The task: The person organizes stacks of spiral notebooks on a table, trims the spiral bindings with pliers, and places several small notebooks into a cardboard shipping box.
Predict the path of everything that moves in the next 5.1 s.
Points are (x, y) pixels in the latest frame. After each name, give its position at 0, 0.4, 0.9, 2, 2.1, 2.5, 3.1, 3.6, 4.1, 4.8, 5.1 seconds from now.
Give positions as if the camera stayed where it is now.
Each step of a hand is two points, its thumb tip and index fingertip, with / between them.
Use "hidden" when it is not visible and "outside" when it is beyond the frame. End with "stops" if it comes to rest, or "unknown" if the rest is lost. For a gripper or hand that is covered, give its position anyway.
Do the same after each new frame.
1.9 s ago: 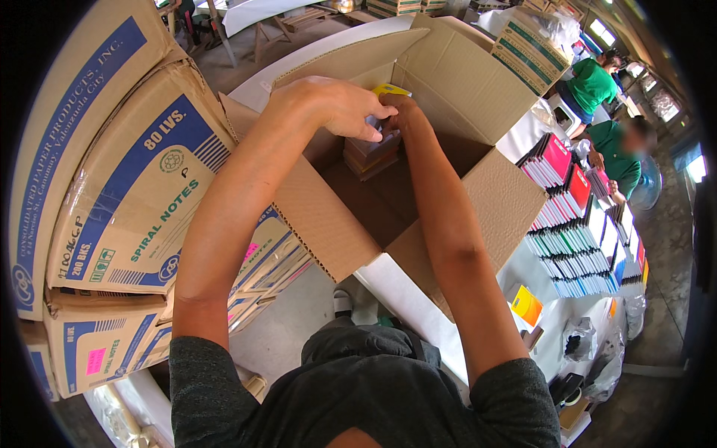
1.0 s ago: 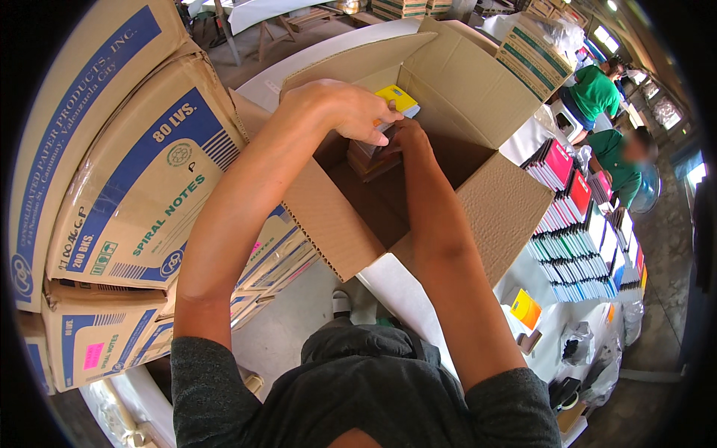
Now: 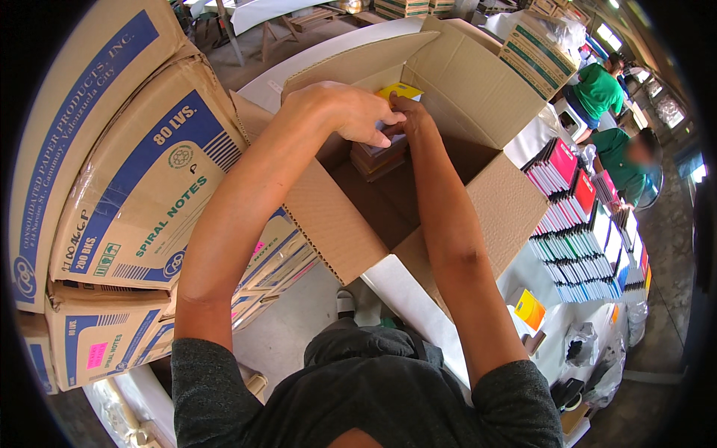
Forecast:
right hand: (388, 89)/(383, 97) (391, 96)/(386, 103) (374, 102)/(371, 107) (381, 102)/(380, 110) (382, 104)/(382, 114) (389, 109)/(389, 119) (377, 107)/(388, 116) (382, 110)/(384, 122) (385, 113)/(386, 119) (377, 104)/(373, 119) (376, 104)/(378, 107)

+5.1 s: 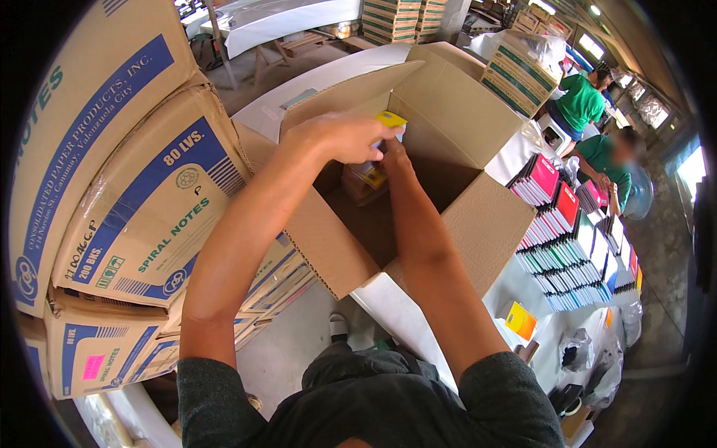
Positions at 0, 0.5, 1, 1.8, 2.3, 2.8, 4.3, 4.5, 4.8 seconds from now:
stack of yellow notebooks: (387, 128) (464, 149) (495, 292) (509, 294) stops
stack of yellow notebooks: hidden (370, 166) (370, 166) (370, 166) (371, 168) (374, 152) (568, 268) (550, 322) (534, 322)
left hand: (374, 158)/(401, 131) (377, 78)/(400, 50) (391, 102)/(416, 72) (366, 105)/(401, 69) (327, 152)/(354, 115) (340, 163)/(368, 128) (324, 154)/(348, 123) (321, 153)/(337, 121) (318, 157)/(333, 123)
right hand: (369, 130)/(371, 133) (488, 143)/(472, 135) (500, 295)/(497, 291) (564, 264)/(556, 261) (370, 154)/(384, 162) (366, 153)/(371, 162) (591, 270)/(577, 257) (560, 319)/(553, 319) (544, 323)/(529, 325)

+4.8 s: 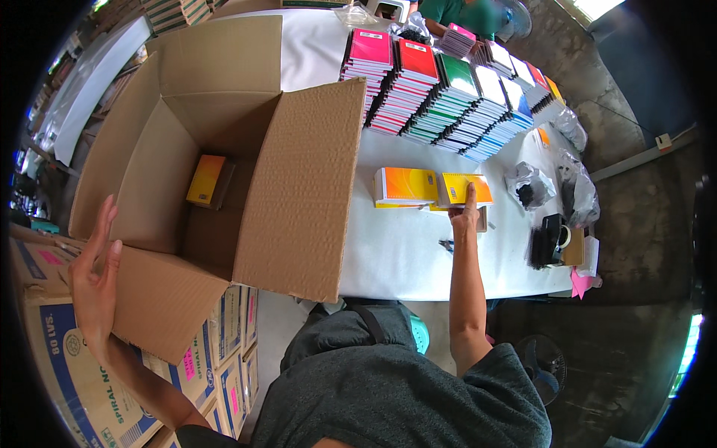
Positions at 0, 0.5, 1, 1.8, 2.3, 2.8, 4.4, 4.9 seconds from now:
open cardboard box: (213, 185) (213, 185) (213, 185) (213, 185) (213, 185) (218, 159) (209, 144) (182, 143)
stack of yellow notebooks: (208, 181) (208, 181) (208, 181) (212, 176) (190, 129) (393, 64) (411, 184) (411, 184)
left hand: (114, 241)/(105, 199) (121, 239)/(110, 189) (106, 225)/(74, 179) (95, 239)/(75, 197) (126, 235)/(112, 195) (152, 292)/(148, 266) (148, 267)/(145, 237) (132, 252)/(127, 229)
right hand: (476, 183)/(464, 191) (459, 190)/(465, 200) (199, 146)/(218, 142) (209, 160)/(214, 163) (182, 117)/(204, 107) (432, 37)/(407, 32) (377, 209)/(376, 203) (262, 189)/(262, 166)

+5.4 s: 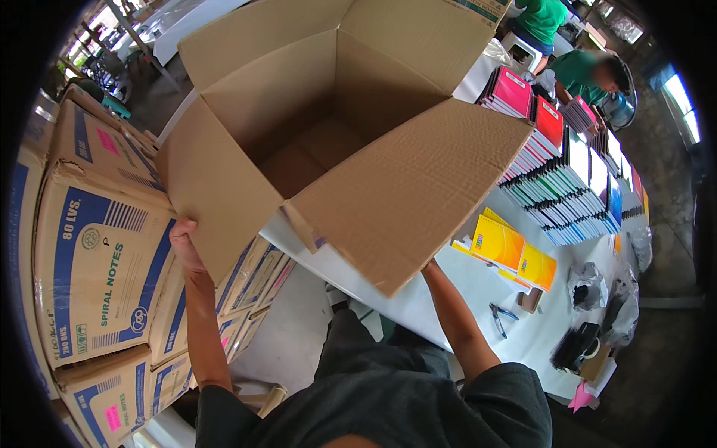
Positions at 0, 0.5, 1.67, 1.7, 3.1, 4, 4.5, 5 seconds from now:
open cardboard box: (325, 151) (308, 134) (329, 110) (322, 114) stops
left hand: (194, 230)/(208, 200) (191, 219)/(198, 196) (188, 192)/(198, 172) (195, 210)/(200, 189) (456, 311)/(451, 275) (466, 319)/(482, 304) stops
right hand: (401, 222)/(408, 207) (356, 197)/(357, 185) (542, 333)/(544, 328) (543, 330)/(544, 326) (482, 315)/(484, 308) (556, 305)/(559, 303) (551, 341)/(556, 337) (566, 328)/(568, 329)

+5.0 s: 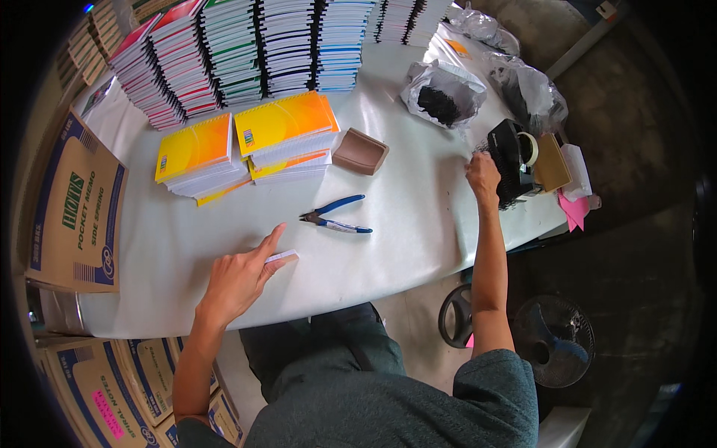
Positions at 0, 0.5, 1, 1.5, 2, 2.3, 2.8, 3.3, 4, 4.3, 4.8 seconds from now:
small yellow-orange notebook: (274, 261) (273, 264) (272, 266) (275, 264) (274, 266) (276, 268) (280, 287) (268, 287) (263, 266) (259, 256) (262, 257)
black spiral coil: hidden (468, 157) (456, 150) (321, 241) (313, 248) (313, 251) (333, 273) (323, 272) (305, 260) (295, 239) (291, 250)
small brown curved pad: (361, 152) (361, 152) (361, 152) (361, 152) (361, 152) (361, 152) (360, 156) (300, 265) (280, 244) (280, 231) (266, 237)
left hand: (279, 266)/(280, 226) (276, 268)/(279, 234) (278, 264)/(279, 231) (281, 260)/(282, 228) (284, 263)/(283, 226) (286, 269)/(283, 233) (288, 291)/(289, 243) (281, 289)/(266, 232) (276, 271)/(256, 215) (267, 256)/(236, 195) (263, 253)/(220, 204)
right hand: (473, 162)/(476, 161) (472, 160)/(475, 157) (462, 155)/(459, 145) (316, 250)/(302, 240) (316, 255)/(311, 245) (312, 257)/(309, 250) (377, 184)/(370, 159) (327, 262)/(309, 251) (298, 248)/(282, 239) (287, 232)/(273, 228) (281, 227)/(266, 227)

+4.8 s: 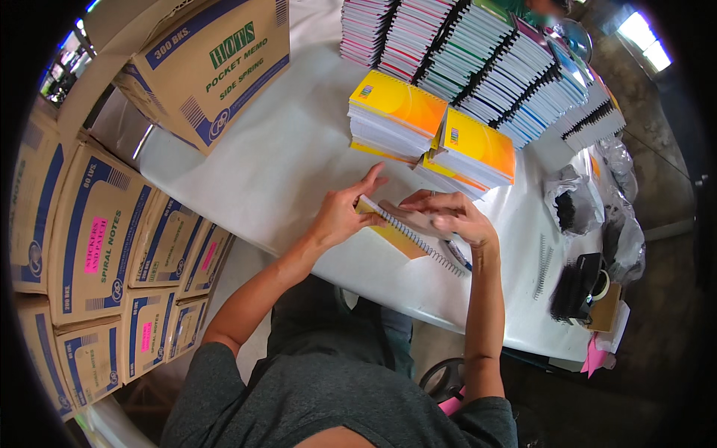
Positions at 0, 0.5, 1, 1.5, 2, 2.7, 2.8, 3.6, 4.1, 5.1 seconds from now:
small yellow-orange notebook: (394, 231) (399, 229) (398, 225) (389, 204) (382, 199) (367, 199) (307, 183) (277, 176) stops
black spiral coil: (420, 242) (416, 231) (411, 230) (402, 202) (398, 203) (382, 200) (322, 186) (305, 197) stops
small brown curved pad: (417, 220) (413, 213) (402, 210) (505, 231) (509, 236) stops
blue-handled pliers: (457, 253) (457, 253) (457, 253) (457, 253) (399, 251) (404, 239) (434, 230) (439, 235) stops
small yellow-orange notebook: hidden hidden hidden hidden hidden hidden hidden (397, 104) (398, 148) (384, 244)
left hand: (386, 227)/(379, 161) (387, 226)/(374, 160) (388, 226)/(363, 158) (383, 216)/(394, 184) (378, 221)/(385, 187) (353, 217)/(369, 185) (305, 213)/(317, 178) (395, 125)/(435, 117) (376, 166)/(405, 123) (395, 256)/(414, 224)
right hand: (435, 221)/(411, 209) (418, 213)/(401, 204) (396, 208)/(391, 201) (484, 239)/(495, 217) (394, 259)/(402, 234) (403, 245)/(407, 245) (428, 233)/(430, 229) (453, 183)/(456, 178) (427, 161)/(415, 171) (541, 241)/(547, 237)

